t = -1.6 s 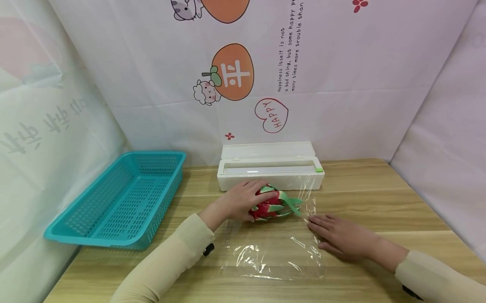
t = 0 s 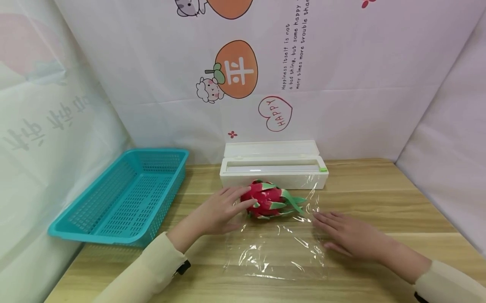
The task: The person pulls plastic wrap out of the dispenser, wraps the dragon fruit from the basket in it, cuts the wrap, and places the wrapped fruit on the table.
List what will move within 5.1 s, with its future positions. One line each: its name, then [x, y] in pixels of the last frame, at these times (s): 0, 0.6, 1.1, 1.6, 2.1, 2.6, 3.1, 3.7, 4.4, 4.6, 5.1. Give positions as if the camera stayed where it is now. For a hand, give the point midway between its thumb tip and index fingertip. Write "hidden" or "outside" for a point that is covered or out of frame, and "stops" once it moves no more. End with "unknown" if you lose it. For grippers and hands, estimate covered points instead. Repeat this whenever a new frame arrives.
clear plastic wrap sheet: [276, 237] [276, 237] [276, 237] [276, 237] [274, 236] [275, 235] [274, 234] [274, 230] [272, 221] [272, 217] [272, 210]
left hand: [254, 215] [243, 232] [239, 247] [239, 261] [238, 265] [237, 264] [235, 262] [234, 253] [229, 231] [229, 226] [228, 213]
right hand: [323, 233] [322, 244] [318, 259] [320, 272] [321, 274] [321, 273] [320, 269] [321, 263] [323, 241] [323, 234] [323, 216]

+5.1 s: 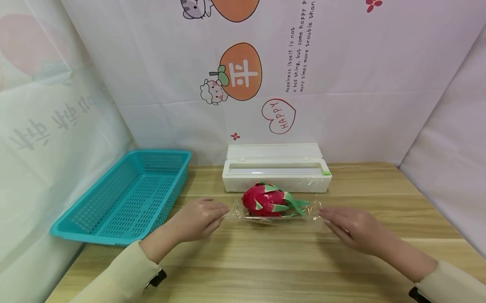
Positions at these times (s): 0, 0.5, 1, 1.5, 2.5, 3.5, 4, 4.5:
clear plastic wrap sheet: [275, 213] [275, 209] [275, 205] stops
left hand: [231, 215] [232, 205] [233, 194] [235, 187] [236, 192] [243, 195] [245, 183] [264, 198]
right hand: [327, 219] [327, 202] [325, 191] [321, 187] [315, 196] [304, 199] [301, 196] [305, 194]

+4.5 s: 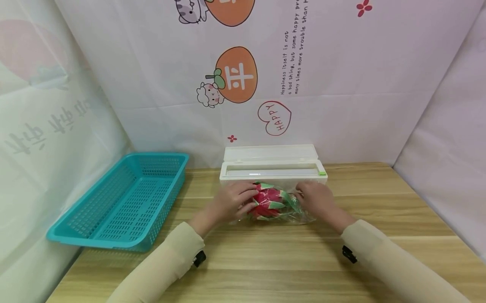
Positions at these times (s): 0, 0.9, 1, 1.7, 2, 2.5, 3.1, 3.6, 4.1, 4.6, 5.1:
left hand: [262, 198] [262, 207] [261, 208] [261, 209] [262, 209] stops
right hand: [302, 194] [291, 200] [289, 204] [287, 209] [288, 207] [287, 205] stops

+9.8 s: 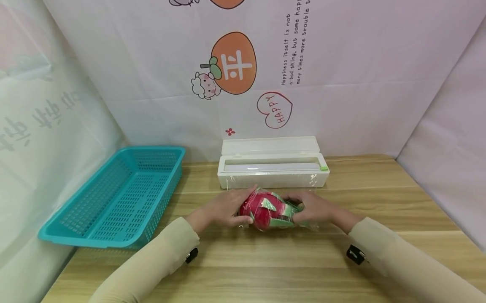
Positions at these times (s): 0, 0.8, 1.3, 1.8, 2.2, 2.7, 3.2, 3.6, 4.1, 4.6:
left hand: [260, 203] [269, 216] [270, 211] [269, 209] [269, 205] stops
right hand: [288, 210] [288, 209] [288, 207] [290, 203] [294, 199] [292, 196] [287, 206] stops

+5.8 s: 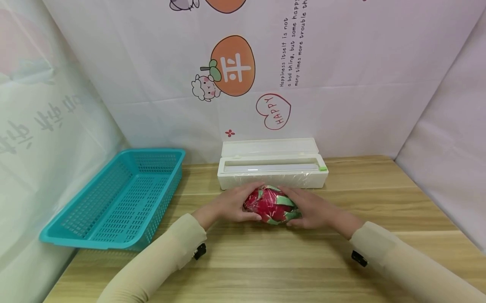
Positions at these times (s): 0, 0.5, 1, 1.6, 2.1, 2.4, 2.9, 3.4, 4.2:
clear plastic wrap sheet: [272, 204] [273, 204] [290, 213] stops
right hand: [287, 206] [288, 205] [293, 200] [311, 178] [323, 168] [321, 170] [321, 171] [327, 173] [327, 172]

